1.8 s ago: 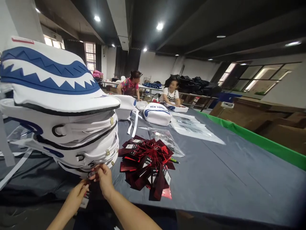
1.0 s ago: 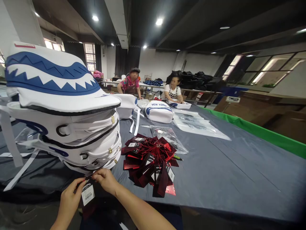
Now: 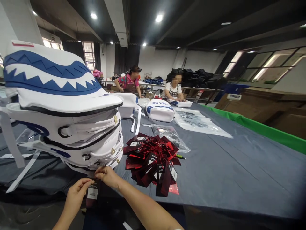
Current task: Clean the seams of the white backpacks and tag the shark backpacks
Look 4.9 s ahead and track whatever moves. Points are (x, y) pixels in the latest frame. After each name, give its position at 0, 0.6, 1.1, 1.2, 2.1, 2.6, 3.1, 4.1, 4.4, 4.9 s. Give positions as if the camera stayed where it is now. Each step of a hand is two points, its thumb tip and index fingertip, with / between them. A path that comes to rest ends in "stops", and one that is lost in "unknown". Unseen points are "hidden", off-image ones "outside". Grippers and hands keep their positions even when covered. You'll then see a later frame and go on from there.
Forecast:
red and black hang tag: (92, 194) (90, 195) (88, 200) (88, 200) (92, 199) (93, 199) (94, 197) stops
left hand: (91, 181)/(92, 182) (92, 182)/(94, 183) (89, 187)/(91, 186) (90, 186)/(92, 185) (92, 186)/(91, 190) (93, 186)/(94, 186) (93, 186)/(93, 187) (94, 185)/(94, 187) (94, 185)/(95, 185) (104, 182)/(103, 178)
right hand: (94, 176)/(92, 178) (95, 181)/(93, 183) (93, 186)/(93, 187) (93, 185)/(93, 187) (92, 184)/(91, 181) (93, 183)/(91, 180) (94, 182)/(91, 179) (95, 180)/(94, 178) (95, 180)/(94, 178) (142, 168)/(139, 167)

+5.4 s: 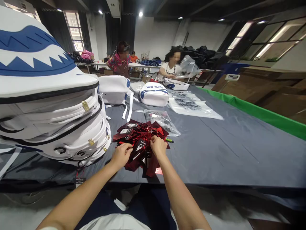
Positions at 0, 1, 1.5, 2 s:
red and black hang tag: hidden (131, 167) (83, 181) (86, 180)
left hand: (131, 149)/(133, 148) (130, 150)/(130, 150) (71, 176)/(76, 174) (76, 167)/(81, 165)
right hand: (152, 140)/(151, 141) (130, 154)/(130, 156) (84, 164)/(83, 156) (88, 159)/(87, 159)

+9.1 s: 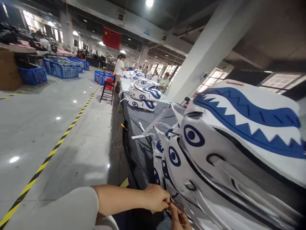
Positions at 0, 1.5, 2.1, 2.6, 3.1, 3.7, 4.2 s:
red and black hang tag: hidden outside outside outside (160, 206) (172, 193) (163, 184)
left hand: (168, 207)/(169, 209) outside outside outside (167, 192)/(166, 196) (179, 180)/(183, 186) (182, 181)/(181, 179)

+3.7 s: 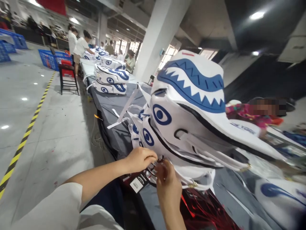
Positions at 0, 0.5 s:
red and black hang tag: (149, 174) (141, 170)
right hand: (160, 165)/(160, 160) (158, 176)/(159, 185)

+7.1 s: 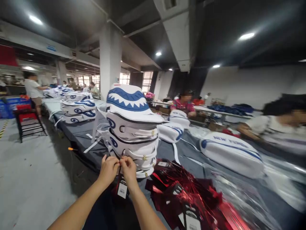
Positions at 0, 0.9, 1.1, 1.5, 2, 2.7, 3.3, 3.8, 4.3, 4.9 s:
red and black hang tag: (118, 172) (122, 179) (122, 178) (123, 178) (122, 178) (120, 169) stops
red and black hang tag: hidden hidden hidden hidden hidden hidden hidden outside (154, 204) (97, 169)
left hand: (117, 164)/(120, 165) (118, 164)/(120, 166) (119, 165)/(121, 166) (118, 164)/(121, 166) (118, 163)/(119, 165) (160, 192)/(166, 185) (193, 183)/(193, 173) (192, 180)/(189, 166) (151, 176)/(152, 178) (111, 137)/(113, 138)

